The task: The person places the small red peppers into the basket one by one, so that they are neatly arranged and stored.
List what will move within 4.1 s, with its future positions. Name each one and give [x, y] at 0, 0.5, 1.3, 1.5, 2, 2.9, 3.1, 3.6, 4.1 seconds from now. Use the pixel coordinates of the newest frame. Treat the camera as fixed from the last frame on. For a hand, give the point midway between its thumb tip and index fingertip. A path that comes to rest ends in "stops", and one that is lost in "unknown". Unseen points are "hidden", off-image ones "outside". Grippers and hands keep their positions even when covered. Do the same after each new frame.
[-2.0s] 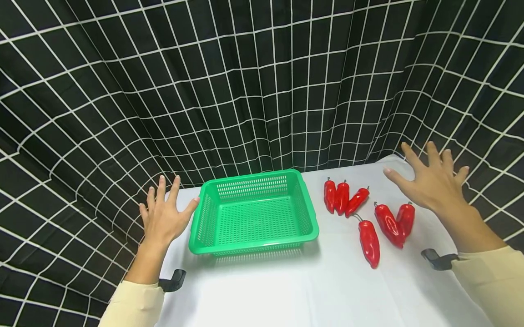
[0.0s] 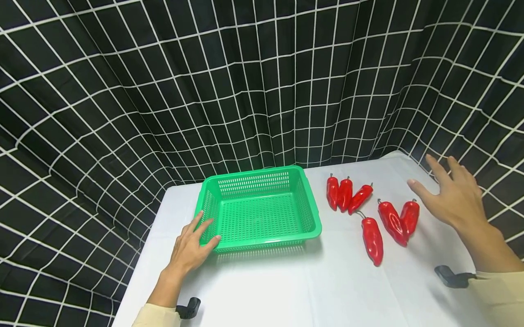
left hand: [220, 228] [220, 239] stops
right hand: [429, 170] [436, 175] [450, 171] [451, 171] [457, 178] [436, 196] [433, 198] [426, 203] [419, 207]

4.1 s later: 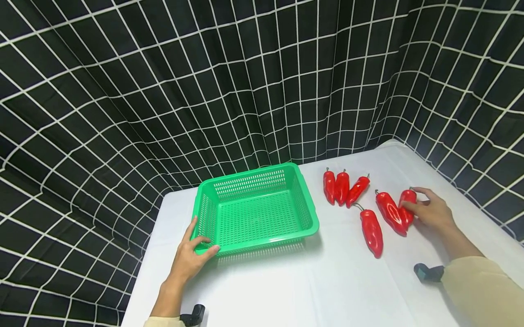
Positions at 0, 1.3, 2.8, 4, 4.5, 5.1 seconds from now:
small red pepper: [407, 208] [419, 194] [321, 175] [250, 185] [237, 191] [235, 196]
right hand: [415, 196] [431, 181] [332, 157] [259, 171] [244, 178] [242, 184]

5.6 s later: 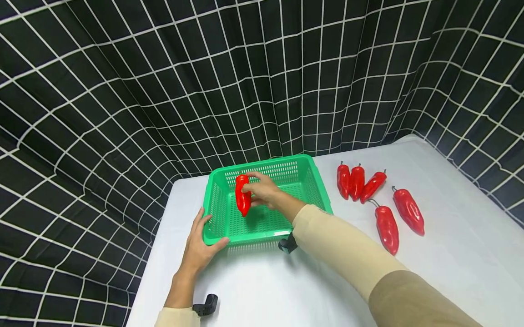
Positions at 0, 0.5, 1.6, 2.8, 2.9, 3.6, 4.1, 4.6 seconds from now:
small red pepper: [243, 195] [242, 198] [234, 216] stops
right hand: [249, 182] [247, 186] [242, 203] [241, 180] [243, 179] [259, 175] [282, 175] [319, 177]

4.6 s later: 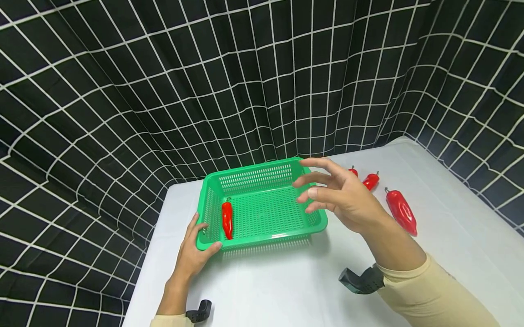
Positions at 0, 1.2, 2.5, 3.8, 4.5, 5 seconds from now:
red pepper with long stem: [380, 227] [380, 227] [375, 231] [379, 214] [357, 199] [338, 194]
right hand: [309, 178] [392, 198] [382, 220] [390, 199] [368, 182] [347, 177]

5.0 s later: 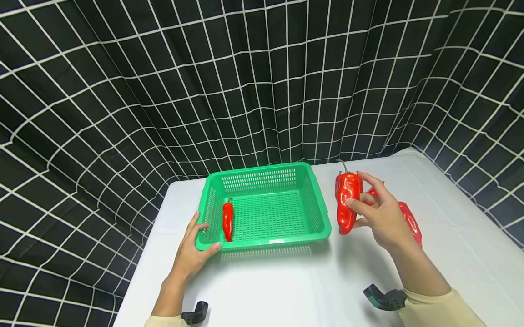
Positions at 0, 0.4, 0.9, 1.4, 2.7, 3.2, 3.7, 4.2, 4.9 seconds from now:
red pepper with long stem: [348, 203] [330, 198] [310, 194] [290, 191] [258, 195] [251, 204] [246, 211] [244, 214] [241, 220]
right hand: [356, 185] [338, 181] [318, 177] [297, 174] [262, 183] [255, 194] [251, 200] [249, 204] [246, 207]

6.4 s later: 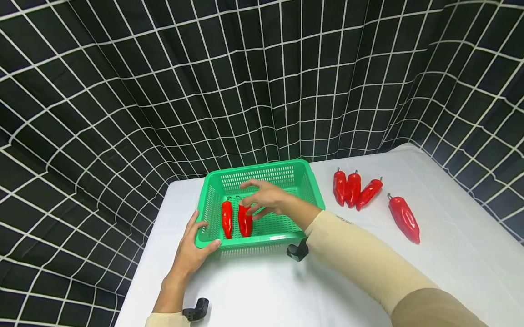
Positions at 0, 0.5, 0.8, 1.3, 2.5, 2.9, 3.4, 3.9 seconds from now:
right hand: [244, 197] [255, 192] [262, 190] [282, 190] [351, 189] [370, 187] [389, 186] [409, 184]

